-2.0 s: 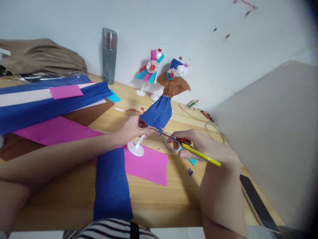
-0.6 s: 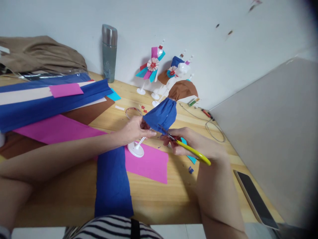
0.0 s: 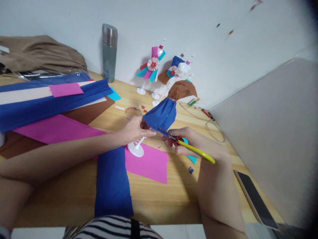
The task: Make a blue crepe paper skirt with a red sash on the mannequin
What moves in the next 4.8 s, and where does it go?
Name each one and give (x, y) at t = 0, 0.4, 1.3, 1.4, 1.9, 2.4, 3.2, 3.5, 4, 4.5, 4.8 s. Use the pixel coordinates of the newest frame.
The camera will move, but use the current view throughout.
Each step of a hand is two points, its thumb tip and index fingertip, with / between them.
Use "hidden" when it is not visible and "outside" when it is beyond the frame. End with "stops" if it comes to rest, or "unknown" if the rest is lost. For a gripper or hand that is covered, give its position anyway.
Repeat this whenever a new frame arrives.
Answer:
small mannequin with brown top and blue skirt: (162, 113) (162, 113) (163, 113) (162, 113) (161, 111) (162, 113) (158, 105) (157, 105) (158, 102) (158, 103) (160, 103)
scissors with red and yellow handles: (180, 142) (181, 141) (181, 140) (181, 140) (182, 140) (182, 141) (185, 142) (184, 140) (188, 140) stops
left hand: (158, 134)/(151, 129) (157, 134)/(151, 129) (158, 134)/(150, 130) (158, 135)/(150, 130) (159, 134)/(152, 129) (158, 134)/(152, 128) (156, 131)/(150, 127) (158, 131)/(150, 126) (157, 123)/(149, 123) (147, 123)/(145, 130) (152, 124)/(147, 131)
right hand: (172, 152)/(169, 147) (171, 151)/(167, 145) (176, 151)/(167, 144) (174, 152)/(169, 145) (173, 152)/(175, 148) (177, 152)/(169, 146) (185, 154)/(175, 149) (182, 151)/(178, 148) (188, 152)/(177, 148) (186, 150)/(178, 146) (188, 149)/(177, 144)

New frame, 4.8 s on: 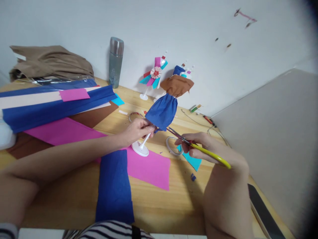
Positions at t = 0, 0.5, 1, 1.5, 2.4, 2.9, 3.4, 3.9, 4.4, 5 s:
small mannequin with brown top and blue skirt: (163, 110) (165, 113) (166, 116) (167, 117) (166, 118) stops
scissors with red and yellow handles: (192, 145) (189, 145) (185, 146) (183, 147) (186, 146) (188, 147) (185, 145) stops
left hand: (155, 129)/(150, 136) (159, 130)/(156, 135) (160, 135)/(155, 138) (158, 137)/(153, 141) (156, 136)/(152, 141) (156, 135)/(151, 140) (156, 135)/(154, 138) (159, 136)/(155, 138) (159, 137)/(155, 138) (157, 136)/(155, 139)
right hand: (190, 154)/(180, 150) (185, 154)/(178, 152) (176, 156)/(172, 150) (173, 155)/(173, 152) (180, 156)/(173, 151) (178, 158)/(180, 155) (184, 155)/(174, 152) (177, 151)/(167, 148) (176, 152)/(165, 147) (183, 154)/(168, 149)

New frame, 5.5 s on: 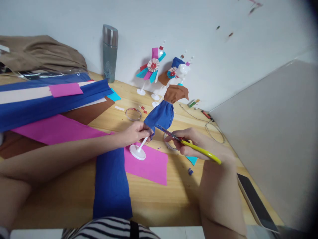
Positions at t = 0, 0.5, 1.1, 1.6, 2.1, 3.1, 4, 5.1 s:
right hand: (179, 151)/(176, 150) (177, 156)/(177, 151) (180, 158)/(178, 151) (178, 153)/(169, 148) (171, 151)/(168, 148) (178, 153)/(171, 149) (176, 161)/(173, 151) (174, 151)/(169, 148)

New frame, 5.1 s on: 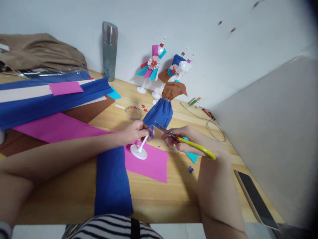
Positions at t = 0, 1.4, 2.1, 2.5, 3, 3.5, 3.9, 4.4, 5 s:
small mannequin with brown top and blue skirt: (160, 112) (161, 114) (160, 114) (157, 111) (147, 91) (145, 76) (135, 69) (155, 88) (141, 84)
scissors with red and yellow handles: (179, 139) (181, 141) (184, 142) (184, 144) (186, 129) (178, 114) (176, 120) (161, 130) (150, 119)
left hand: (153, 132)/(152, 135) (153, 135)/(151, 138) (153, 134)/(150, 136) (154, 129)/(150, 132) (147, 110)/(146, 115) (144, 98)/(142, 104) (141, 94)/(140, 100) (155, 118)/(152, 118) (145, 104)/(146, 107)
right hand: (175, 148)/(169, 146) (178, 151)/(171, 147) (177, 157)/(180, 151) (174, 158)/(179, 150) (182, 133)/(176, 122) (180, 122)/(178, 102) (176, 119)/(164, 117) (163, 129)/(148, 132) (165, 120)/(164, 123)

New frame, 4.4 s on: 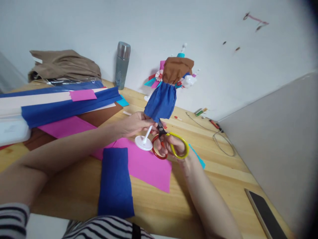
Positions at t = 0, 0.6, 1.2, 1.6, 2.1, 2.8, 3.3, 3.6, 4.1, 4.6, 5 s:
small mannequin with brown top and blue skirt: (162, 100) (150, 94) (150, 94) (155, 89) (157, 87) (170, 104) (172, 108) stops
scissors with red and yellow handles: (166, 138) (156, 127) (155, 125) (187, 127) (195, 139) (179, 138) (180, 140) stops
left hand: (161, 126)/(158, 126) (152, 113)/(153, 115) (152, 113)/(152, 117) (153, 109)/(150, 115) (150, 107)/(148, 112) (155, 123)/(154, 128) (157, 127)/(155, 134) (158, 128)/(156, 136) (158, 130)/(155, 137) (155, 128)/(154, 135) (154, 127)/(154, 132)
right hand: (168, 138)/(154, 139) (170, 129)/(169, 132) (156, 134)/(155, 119) (175, 129)/(176, 123) (189, 143)/(187, 138) (175, 146)/(166, 139) (176, 148)/(166, 139) (175, 149)/(166, 141) (172, 148)/(168, 142) (174, 148)/(170, 142) (175, 149)/(172, 145)

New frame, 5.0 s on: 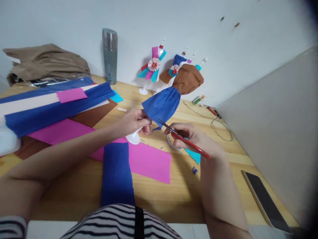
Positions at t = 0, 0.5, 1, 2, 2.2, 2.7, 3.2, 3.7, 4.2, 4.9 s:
left hand: (149, 123)/(150, 129) (149, 123)/(148, 129) (149, 122)/(149, 127) (151, 123)/(151, 130) (151, 124)/(151, 129) (152, 126)/(151, 129) (152, 126)/(151, 128) (152, 124)/(151, 126) (153, 125)/(153, 127) (155, 128)/(155, 129)
right hand: (171, 145)/(169, 140) (170, 144)/(170, 141) (167, 150)/(167, 141) (170, 144)/(165, 137) (169, 144)/(163, 138) (169, 142)/(165, 138) (172, 144)/(168, 141) (171, 144)/(171, 141) (169, 150)/(169, 142) (175, 154)/(167, 142)

